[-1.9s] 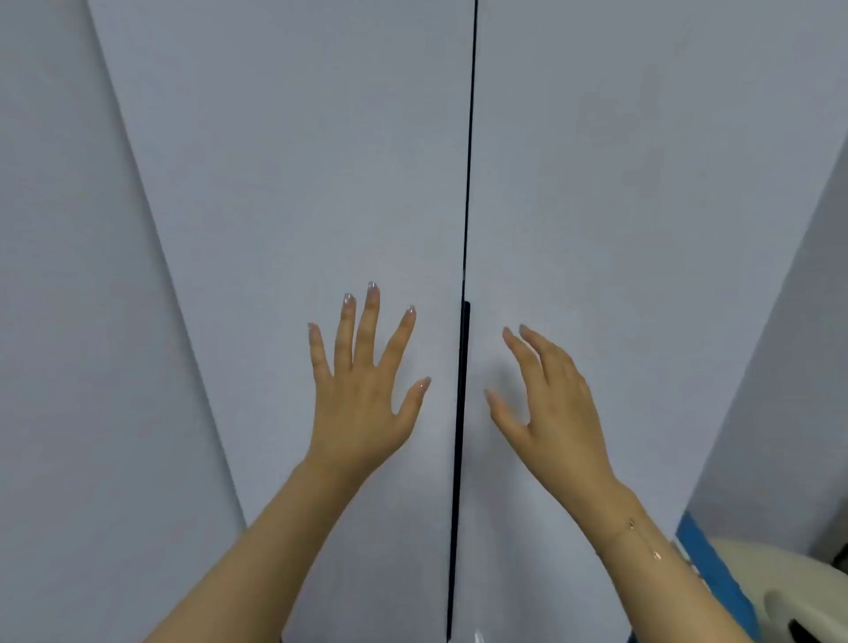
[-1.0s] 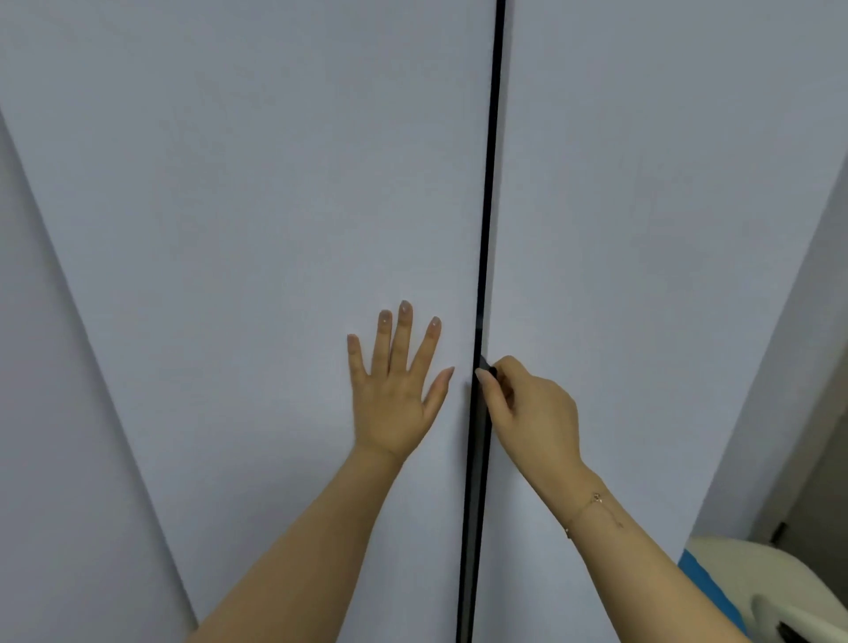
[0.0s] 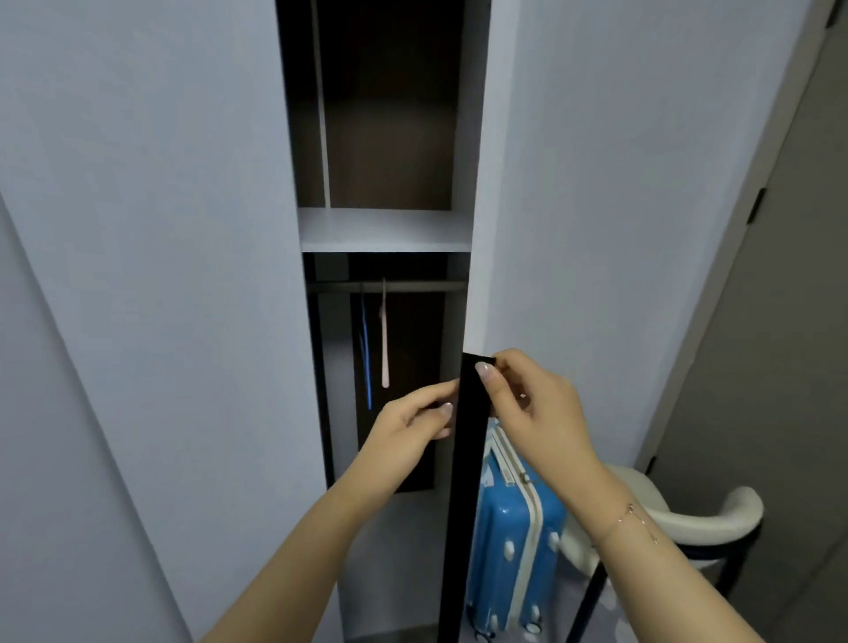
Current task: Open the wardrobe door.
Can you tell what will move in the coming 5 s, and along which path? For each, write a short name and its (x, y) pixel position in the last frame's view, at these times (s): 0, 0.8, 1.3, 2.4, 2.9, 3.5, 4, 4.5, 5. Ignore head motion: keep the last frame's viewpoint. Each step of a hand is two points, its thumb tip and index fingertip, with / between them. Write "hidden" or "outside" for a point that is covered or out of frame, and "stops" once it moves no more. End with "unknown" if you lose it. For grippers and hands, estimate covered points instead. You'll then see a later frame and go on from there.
white wardrobe door with black handle: (480, 318) (574, 337) (543, 432) stops
plain white wardrobe door: (179, 318) (179, 318) (179, 318) (142, 174) outside outside outside stops
left hand: (445, 406)/(466, 379) (594, 433)/(614, 396) (345, 277)/(343, 240) (285, 242)/(269, 171) (148, 279)/(69, 197) outside (31, 384)/outside (264, 462)/(259, 411) outside
right hand: (482, 367)/(486, 385) (696, 392)/(709, 345) (397, 317)/(411, 257) (328, 280)/(338, 234) (205, 337)/(209, 273) (46, 379)/(29, 300) (121, 372)/(135, 309) (308, 467)/(334, 408) outside

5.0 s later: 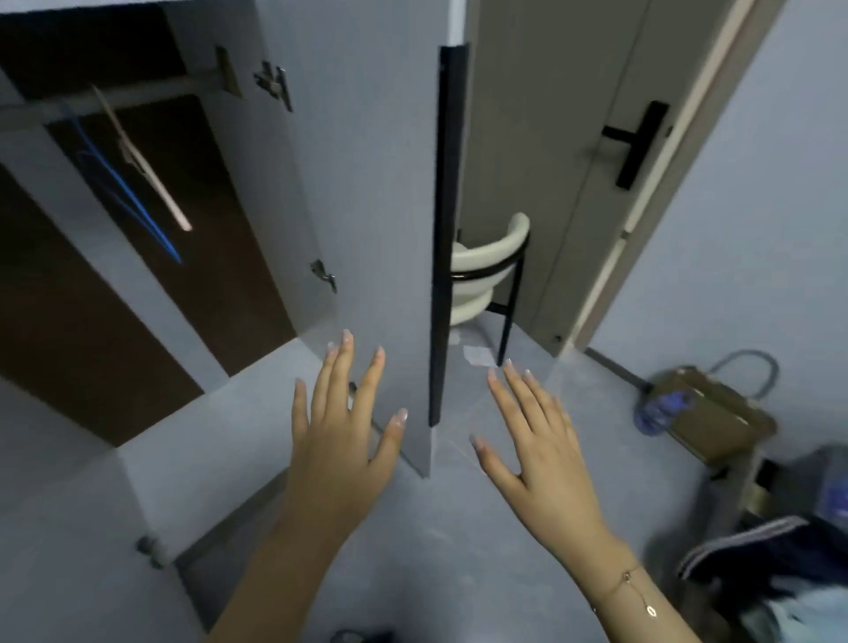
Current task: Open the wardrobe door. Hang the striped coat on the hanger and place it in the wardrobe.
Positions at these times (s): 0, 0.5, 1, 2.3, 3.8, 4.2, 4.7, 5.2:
left hand: (399, 411)/(380, 354) outside outside outside unknown
right hand: (474, 437)/(492, 370) outside outside outside unknown

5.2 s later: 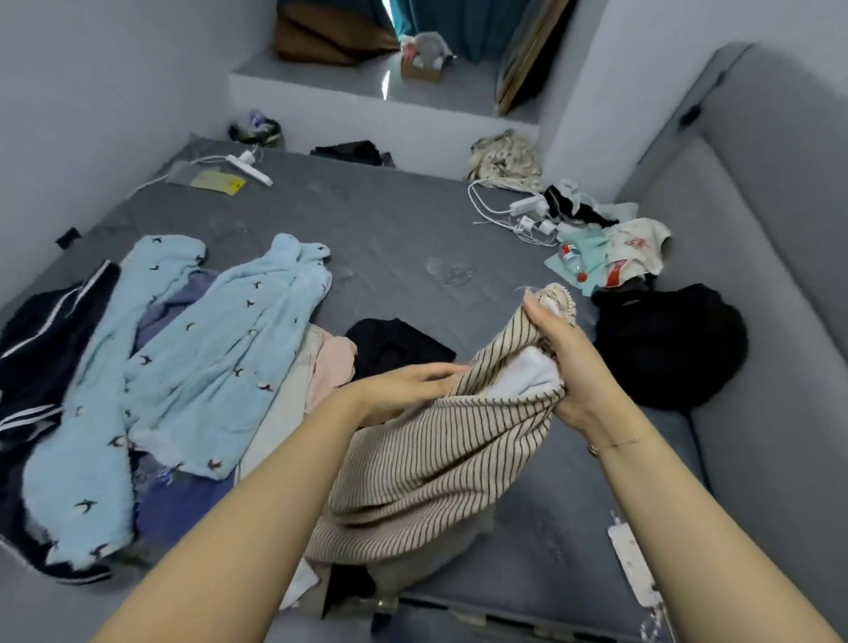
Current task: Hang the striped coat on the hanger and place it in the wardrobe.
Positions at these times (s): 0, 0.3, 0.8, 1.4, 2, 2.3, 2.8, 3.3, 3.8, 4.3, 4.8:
beige striped coat: (437, 457) (471, 426) (364, 313) outside hidden hidden hidden hidden hidden hidden hidden
left hand: (464, 382)/(473, 372) (480, 351)/(482, 368) (324, 102)/(337, 107) unknown
right hand: (516, 298)/(502, 310) (586, 241)/(572, 257) (449, 144)/(498, 92) outside unknown

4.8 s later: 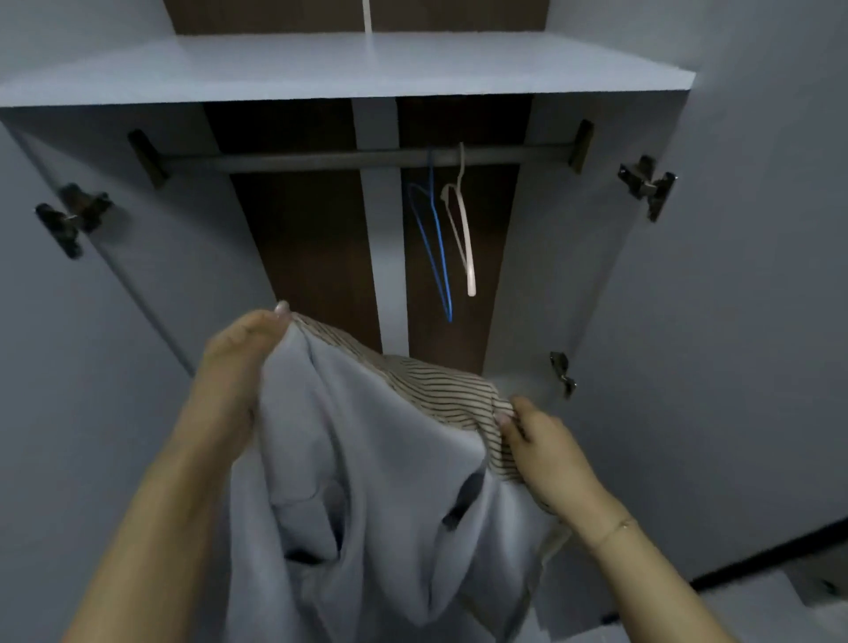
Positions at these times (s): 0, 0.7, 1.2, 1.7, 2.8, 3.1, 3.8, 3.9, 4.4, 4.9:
beige striped coat: (384, 477) (310, 315) (325, 292) (325, 379) (330, 390) (343, 387) (326, 371) (322, 376) (315, 397) (290, 389)
blue hanger: (432, 245) (432, 245) (435, 236) (405, 354) (416, 385) (410, 373) (386, 327) (387, 327) (346, 281) (321, 209)
left hand: (287, 303)/(301, 329) (301, 204)/(310, 216) (298, 189)/(309, 213) (283, 273)/(300, 276) (286, 256)/(289, 255) (314, 261)/(321, 257) (356, 288)/(346, 289) (367, 295)/(351, 293) (318, 260)/(318, 272) (269, 193)/(277, 209)
right hand: (497, 411)/(504, 424) (423, 212)/(434, 192) (426, 180)/(425, 190) (417, 313)/(405, 331) (435, 359)/(425, 375) (417, 339)/(412, 359) (383, 295)/(375, 307) (385, 280)/(377, 292) (394, 263)/(391, 242) (348, 385)/(353, 385)

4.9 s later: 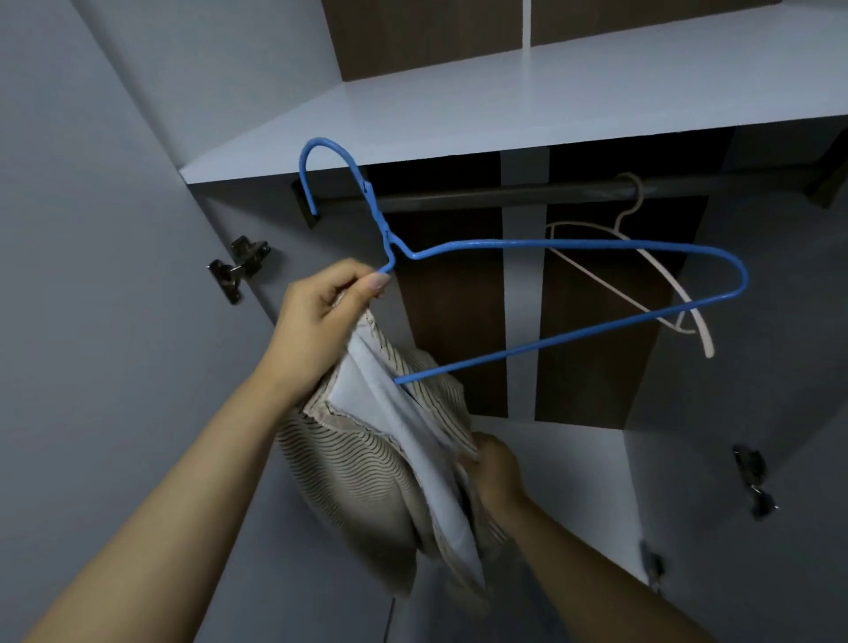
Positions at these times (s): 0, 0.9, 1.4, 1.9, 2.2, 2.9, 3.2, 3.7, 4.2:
beige striped coat: (391, 457) (481, 464) (417, 364) (350, 77) outside (524, 96) (500, 195) stops
blue hanger: (437, 285) (469, 376) (442, 113) outside outside (525, 26) (520, 21) hidden hidden
left hand: (381, 274)/(387, 291) (423, 365)/(429, 360) (404, 104)/(402, 129) outside outside (512, 18)/(499, 34) outside (433, 27)/outside (422, 326)/(442, 326)
right hand: (455, 451)/(461, 449) (665, 334)/(684, 343) (587, 65)/(626, 29) outside outside (559, 3)/outside outside (537, 43)/outside (534, 349)/(516, 325)

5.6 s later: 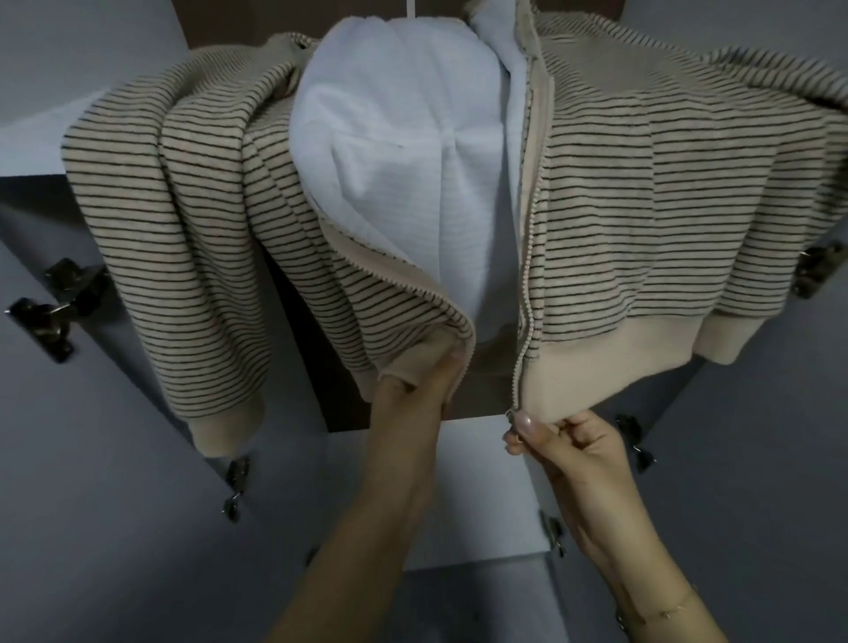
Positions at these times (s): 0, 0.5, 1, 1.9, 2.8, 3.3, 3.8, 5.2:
beige striped coat: (444, 212) (467, 211) (475, 208) (465, 214) (462, 215) (465, 220) (468, 226) (474, 224)
left hand: (466, 354)/(460, 337) (512, 383)/(514, 378) (514, 393)/(502, 371) (500, 421)/(501, 401) (506, 447)/(489, 406) (489, 400)/(494, 401) (440, 278)/(443, 287) outside
right hand: (523, 424)/(516, 409) (554, 425)/(550, 426) (561, 420)/(562, 421) (535, 410)/(530, 426) (514, 410)/(512, 423) (517, 424)/(515, 443) (500, 437)/(499, 457) (455, 36)/(502, 72)

